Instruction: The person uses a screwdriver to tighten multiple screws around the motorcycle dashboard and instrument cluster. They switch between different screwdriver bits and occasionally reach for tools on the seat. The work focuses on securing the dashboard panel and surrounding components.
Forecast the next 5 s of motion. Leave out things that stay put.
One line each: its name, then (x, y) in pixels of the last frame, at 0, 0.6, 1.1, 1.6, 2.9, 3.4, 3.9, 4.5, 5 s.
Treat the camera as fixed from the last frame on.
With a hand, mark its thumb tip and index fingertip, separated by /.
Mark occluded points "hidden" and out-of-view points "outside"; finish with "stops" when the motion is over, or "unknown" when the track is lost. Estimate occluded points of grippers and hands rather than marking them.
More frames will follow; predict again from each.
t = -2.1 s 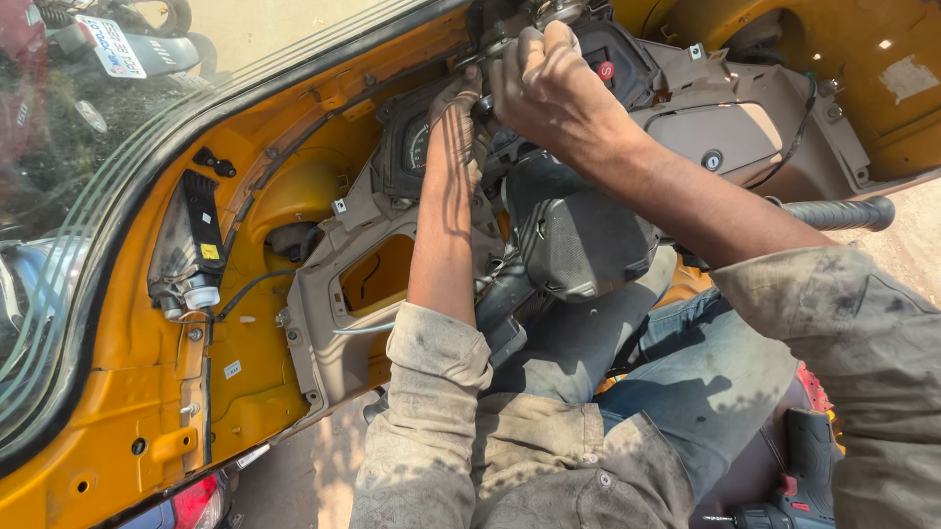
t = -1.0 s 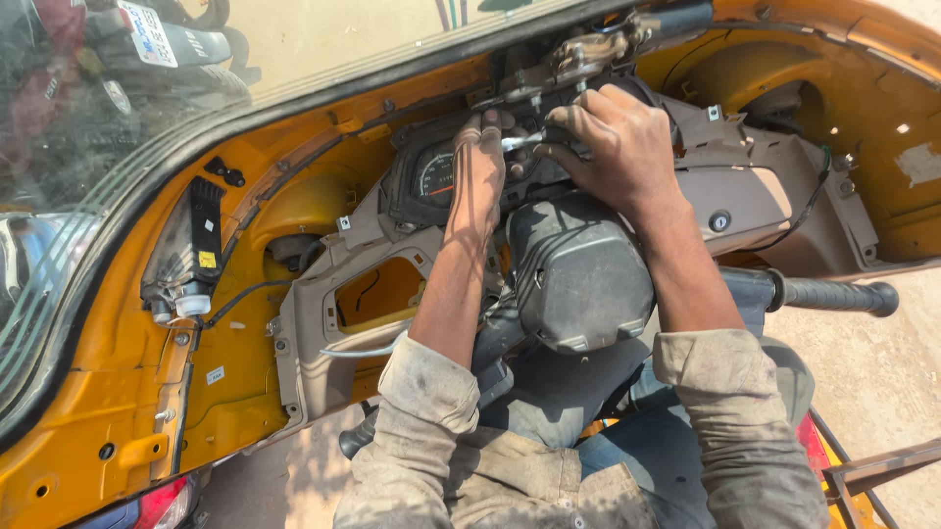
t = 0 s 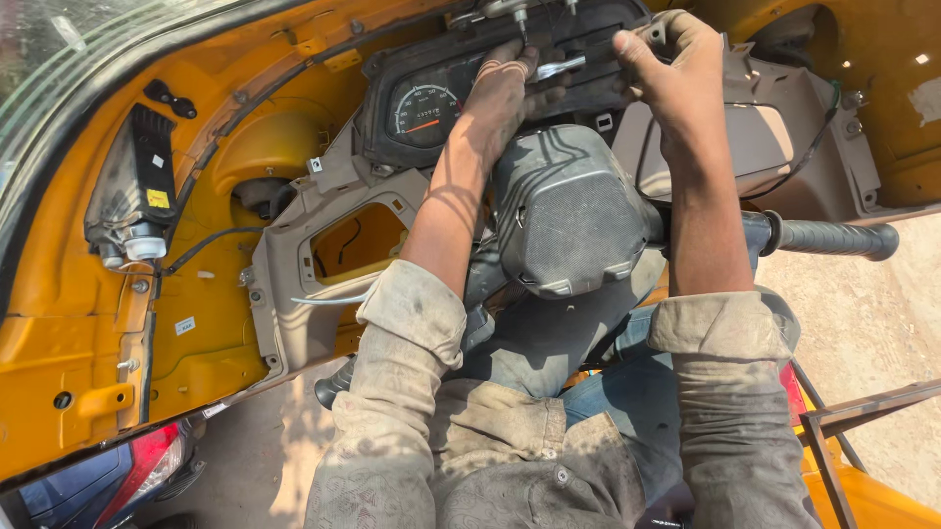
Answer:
ratchet wrench: (591, 60) (628, 34) (600, 48) (595, 57) (626, 40) (613, 46) (623, 27) (597, 31) (599, 46)
left hand: (539, 31)/(553, 21) (581, 15)/(584, 15) (575, 14)/(580, 18) (576, 15)/(556, 25) (579, 8)/(568, 30) (574, 12)/(560, 29) (578, 9)/(567, 34) (579, 9)/(579, 1) outside/(590, 26)
right hand: (615, 35)/(628, 44) (623, 35)/(628, 36) (586, 57)/(598, 52) (577, 61)/(596, 48) (607, 30)/(624, 26) (598, 48)/(608, 40) outside (588, 48)/(597, 33) (640, 41)/(659, 45)

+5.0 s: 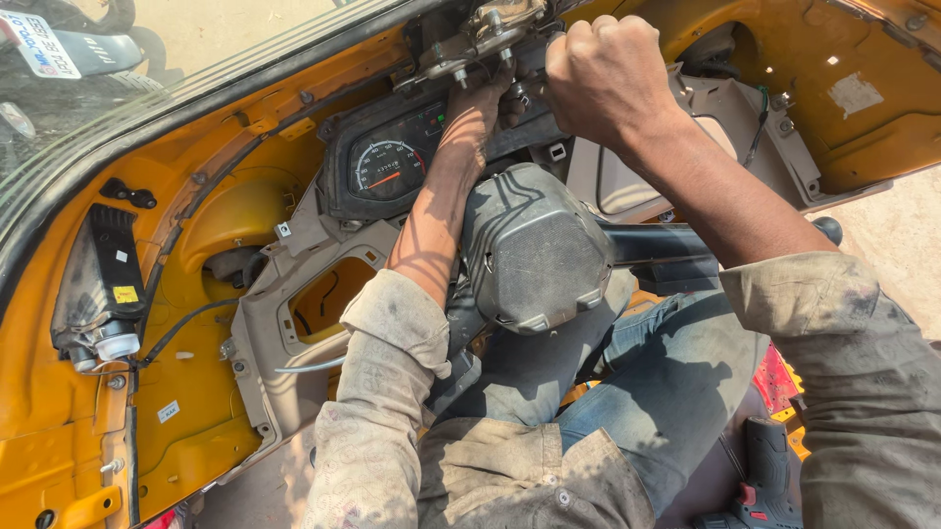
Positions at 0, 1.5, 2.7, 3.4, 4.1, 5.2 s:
ratchet wrench: (541, 84) (533, 71) (552, 77) (649, 91) outside outside
left hand: (519, 43)/(530, 65) (506, 58)/(504, 63) (511, 57)/(517, 75) (533, 58)/(536, 73) (644, 222)/(650, 204) outside
right hand: (578, 74)/(596, 77) (528, 99)/(523, 72) (549, 95)/(578, 54) (639, 108)/(659, 100) outside outside

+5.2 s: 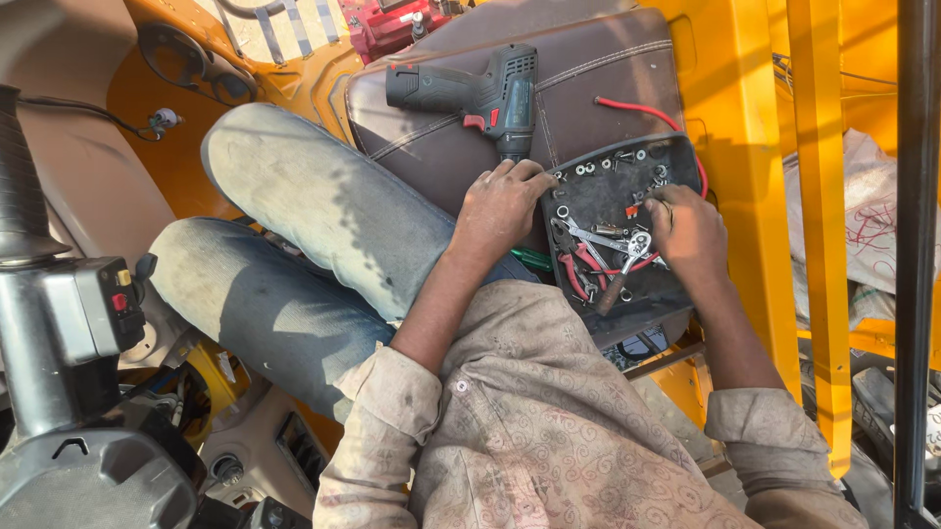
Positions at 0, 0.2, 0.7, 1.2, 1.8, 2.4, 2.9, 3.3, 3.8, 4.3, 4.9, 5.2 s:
green-handled screwdriver with yellow shaft: (529, 259) (529, 259) (529, 259) (529, 259) (504, 251) (389, 204) outside outside outside outside outside outside
small screw: hidden hidden hidden hidden hidden (216, 389) outside outside outside hidden hidden hidden
left hand: (529, 195)/(548, 180) (531, 191)/(554, 174) (515, 187)/(532, 168) (509, 183)/(508, 171) (456, 191)/(459, 179) (192, 403)/(196, 372) outside outside outside outside (15, 446)/outside outside
right hand: (650, 201)/(653, 199) (661, 183)/(662, 175) (621, 171)/(628, 162) (550, 195)/(551, 188) (526, 254)/(525, 232) (440, 209)/(429, 168) (208, 508)/(141, 528) outside outside outside outside outside

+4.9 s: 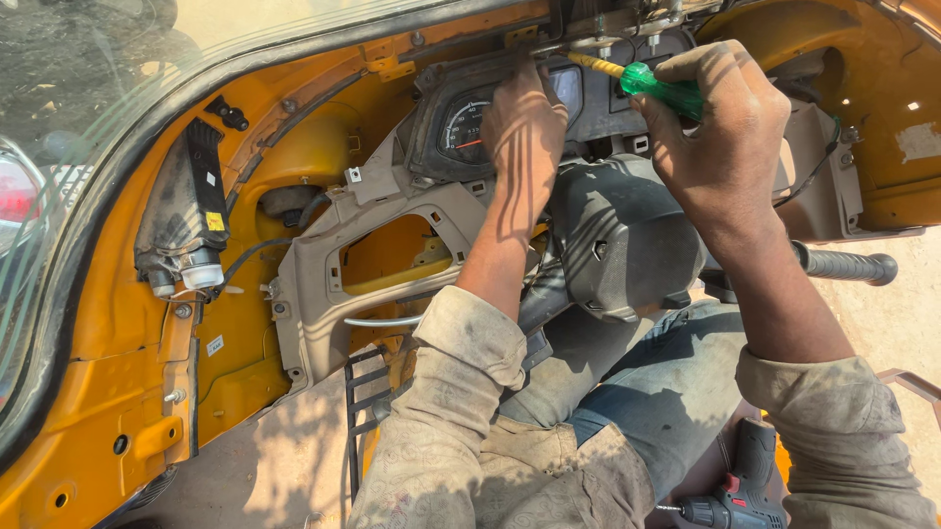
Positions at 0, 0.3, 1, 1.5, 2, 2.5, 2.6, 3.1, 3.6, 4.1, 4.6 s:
green-handled screwdriver with yellow shaft: (626, 75) (621, 76) (600, 80) (590, 77) (573, 77) (575, 79) (573, 80) (588, 83) (591, 83) (584, 87) (586, 97)
left hand: (552, 109)/(536, 76) (506, 79)/(510, 53) (508, 76)/(518, 32) (507, 74)/(516, 24) (493, 69)/(482, 49) (500, 65)/(492, 44) (498, 90)/(488, 78) (567, 69)/(606, 66) (572, 73)/(596, 73) (567, 75)/(598, 69) (572, 75)/(604, 66)
right hand: (646, 103)/(671, 83) (637, 107)/(657, 87) (608, 104)/(632, 91) (594, 102)/(619, 88) (591, 104)/(593, 74) (568, 110)/(629, 65) (581, 109)/(627, 66) (622, 127)/(634, 93) (598, 119)/(644, 90) (596, 119)/(641, 82) (628, 145)/(629, 99)

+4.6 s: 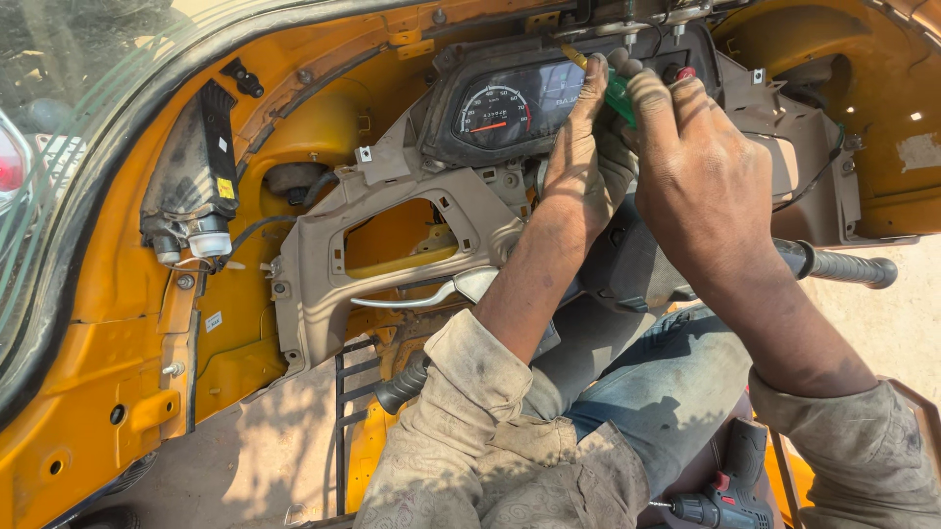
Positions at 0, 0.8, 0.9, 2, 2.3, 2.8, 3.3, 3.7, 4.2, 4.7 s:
green-handled screwdriver with yellow shaft: (609, 84) (600, 69) (595, 68) (604, 69) (598, 112) (578, 73) (564, 86) (591, 111) (581, 66) (564, 82)
left hand: (591, 64)/(623, 57) (575, 56)/(621, 54) (571, 46)/(617, 43) (630, 114)/(593, 49) (616, 128)/(607, 72) (594, 116)/(569, 130) (590, 94)/(557, 83) (609, 128)/(575, 112) (576, 81)/(556, 87) (579, 93)/(551, 75)
right hand: (650, 133)/(655, 85) (619, 103)/(628, 62) (595, 101)/(625, 42) (608, 89)/(621, 44) (596, 146)/(638, 98) (632, 227)/(654, 206) (634, 232)/(651, 209) (632, 229)/(652, 209) (627, 227)/(652, 206) (625, 225)/(654, 205)

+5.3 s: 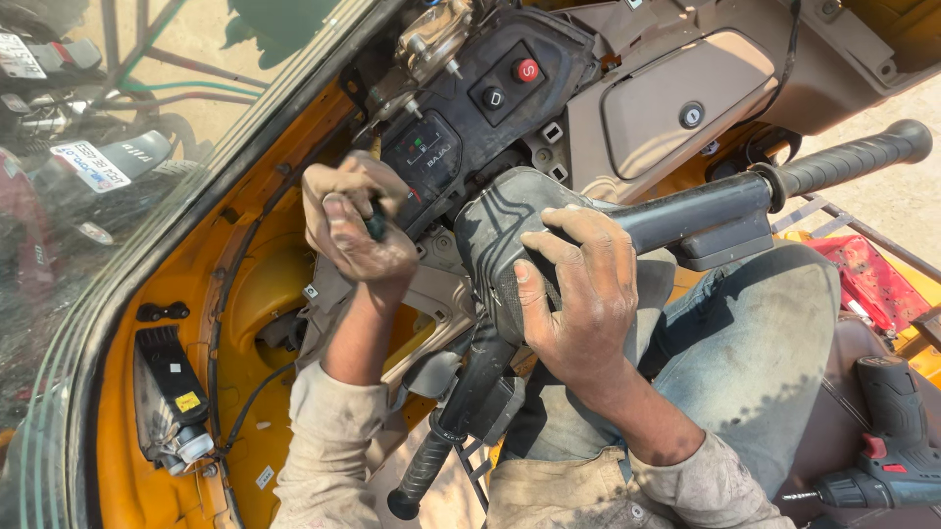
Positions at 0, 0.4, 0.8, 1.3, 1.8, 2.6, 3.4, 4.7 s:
green-handled screwdriver with yellow shaft: (373, 213) (387, 213) (363, 185) (369, 172) (370, 187) (397, 196) (418, 205) hidden
left hand: (338, 197)/(363, 185) (358, 189)/(378, 173) (367, 188)/(390, 190) (365, 207)/(377, 195) (367, 202)/(396, 197) (400, 211)/(421, 207) (443, 211)/(424, 184) (479, 142)/(471, 89)
right hand: (522, 266)/(530, 240) (523, 265)/(533, 237) (525, 263)/(535, 236) (524, 262)/(532, 238) (525, 263)/(533, 239) (528, 262)/(536, 238) (527, 262)/(536, 238) (329, 200)/(313, 82)

